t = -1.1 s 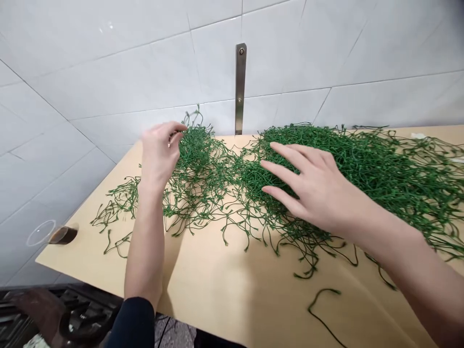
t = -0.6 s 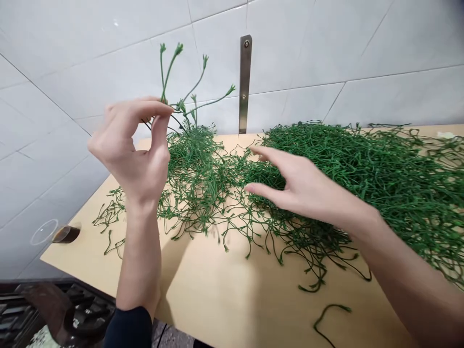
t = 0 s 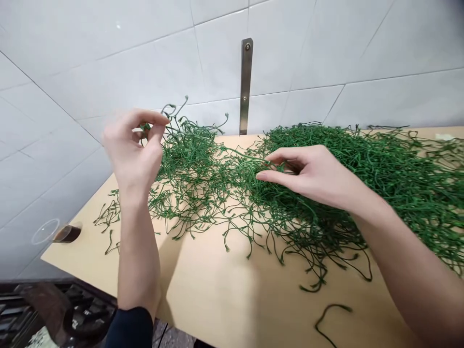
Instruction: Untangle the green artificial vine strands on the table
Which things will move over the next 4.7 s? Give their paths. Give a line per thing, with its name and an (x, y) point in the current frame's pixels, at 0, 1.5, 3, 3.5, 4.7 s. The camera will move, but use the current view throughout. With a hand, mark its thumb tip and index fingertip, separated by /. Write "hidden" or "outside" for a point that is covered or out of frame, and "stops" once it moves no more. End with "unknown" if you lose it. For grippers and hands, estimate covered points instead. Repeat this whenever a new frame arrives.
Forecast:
bunch of green artificial vine strands: (168, 130) (264, 220) (240, 277) (234, 280) (238, 288)
left hand: (162, 127)/(171, 122) (273, 192)/(267, 174) (281, 242)/(268, 233) (275, 248)/(264, 254) (275, 252)/(269, 255)
right hand: (258, 176)/(263, 170) (292, 185)/(272, 177) (279, 253)/(277, 244) (279, 242)/(275, 250) (277, 271)/(283, 259)

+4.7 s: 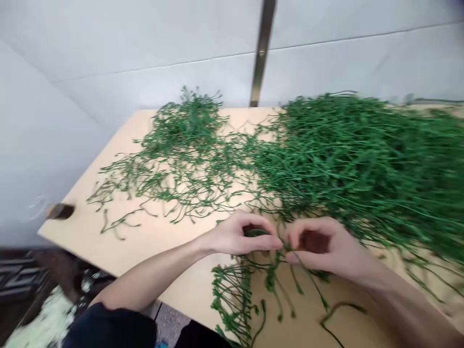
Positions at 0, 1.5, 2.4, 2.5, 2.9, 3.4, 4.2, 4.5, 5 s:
bunch of green artificial vine strands: (241, 280) (231, 282) (226, 286) (227, 287) (229, 286) (238, 273) (250, 268) (252, 276) (251, 275)
left hand: (286, 248)/(277, 248) (279, 264)/(259, 256) (276, 311)/(247, 259) (279, 315)/(246, 257) (279, 299)/(242, 250) (275, 233)/(253, 243) (274, 220)/(273, 218) (281, 235)/(267, 226) (277, 229)/(264, 226)
right hand: (286, 267)/(293, 254) (273, 268)/(279, 274) (265, 300)/(291, 278) (264, 304)/(296, 272) (265, 292)/(308, 262) (333, 202)/(336, 183) (324, 208)/(306, 220) (293, 246)/(290, 242) (294, 235)/(284, 222)

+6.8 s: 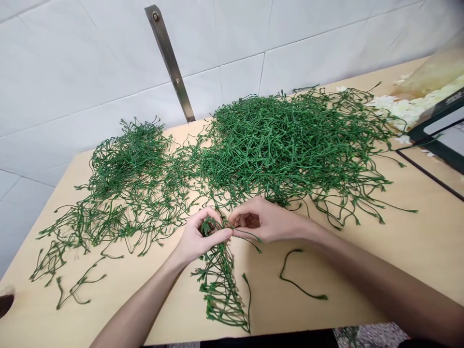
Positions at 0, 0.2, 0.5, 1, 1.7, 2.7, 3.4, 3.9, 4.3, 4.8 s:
bunch of green artificial vine strands: (219, 271) (220, 272) (220, 272) (218, 279) (212, 290) (206, 291) (212, 296) (215, 256) (233, 260) (235, 264)
left hand: (234, 230)/(219, 228) (234, 231)/(220, 229) (232, 228)/(219, 227) (234, 239)/(225, 238) (235, 240)/(224, 246) (237, 264)/(216, 257) (247, 285)/(217, 257) (223, 231)/(191, 236) (214, 215)/(216, 214) (221, 218)/(226, 221)
right hand: (232, 240)/(233, 238) (233, 244)/(239, 242) (236, 231)/(239, 240) (231, 228)/(230, 235) (230, 234)/(227, 234) (225, 273)/(238, 252) (234, 304)/(252, 241) (229, 227)/(264, 221) (240, 196)/(248, 149) (231, 211)/(227, 205)

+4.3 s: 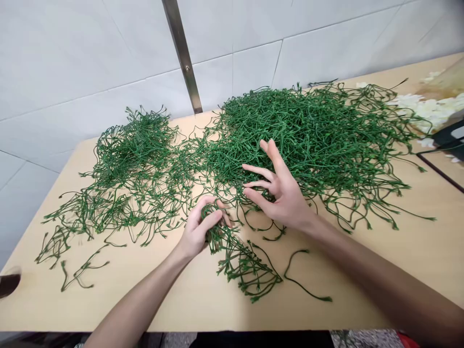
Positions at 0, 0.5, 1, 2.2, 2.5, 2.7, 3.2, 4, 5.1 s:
bunch of green artificial vine strands: (238, 256) (241, 260) (240, 259) (240, 269) (234, 266) (233, 270) (239, 280) (248, 258) (251, 249)
left hand: (220, 210)/(222, 209) (227, 213)/(232, 217) (230, 215)/(224, 210) (240, 228)/(235, 226) (239, 227)/(233, 224) (247, 247)/(234, 242) (254, 271)/(211, 247) (228, 228)/(236, 234) (229, 222)/(226, 218)
right hand: (248, 192)/(262, 142) (239, 207)/(234, 200) (242, 217)/(242, 213) (237, 233)/(238, 238) (238, 220)/(241, 233) (237, 239)/(253, 245) (239, 291)/(263, 240) (263, 175)/(248, 161) (240, 224)/(238, 217)

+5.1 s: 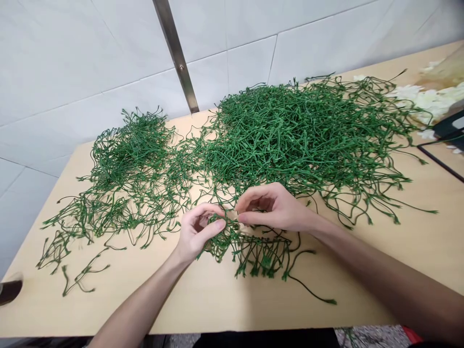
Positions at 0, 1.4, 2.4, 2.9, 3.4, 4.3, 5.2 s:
bunch of green artificial vine strands: (250, 249) (245, 252) (246, 251) (245, 257) (245, 261) (248, 261) (245, 267)
left hand: (227, 222)/(225, 218) (229, 219)/(221, 216) (234, 218)/(229, 214) (237, 225)/(227, 224) (235, 229)/(232, 228) (238, 228)/(227, 243) (252, 266)/(208, 243)
right hand: (238, 224)/(237, 217) (239, 213)/(232, 200) (243, 227)/(238, 214) (236, 220)/(237, 227) (237, 239)/(238, 230) (235, 230)/(242, 242) (230, 282)/(258, 232)

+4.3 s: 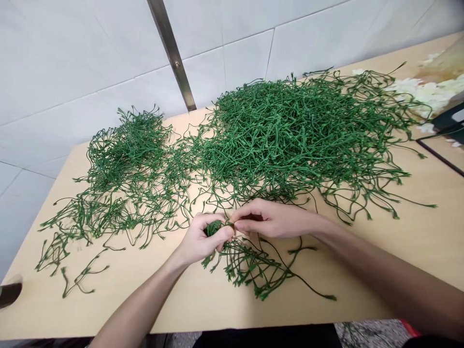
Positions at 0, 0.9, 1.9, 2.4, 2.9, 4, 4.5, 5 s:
bunch of green artificial vine strands: (246, 259) (243, 266) (228, 268) (189, 298) (190, 262) (245, 260) (242, 244) (240, 264)
left hand: (236, 227)/(226, 242) (250, 265)/(207, 242) (218, 241)/(218, 233) (197, 288)/(193, 272) (185, 208)/(190, 221) (218, 216)/(216, 210) (207, 206)/(211, 204) (233, 219)/(226, 216)
right hand: (233, 229)/(241, 241) (229, 281)/(256, 230) (239, 191)/(239, 153) (279, 209)/(276, 219) (250, 220)/(234, 212) (232, 235)/(237, 230) (239, 214)/(241, 222) (238, 244)/(227, 220)

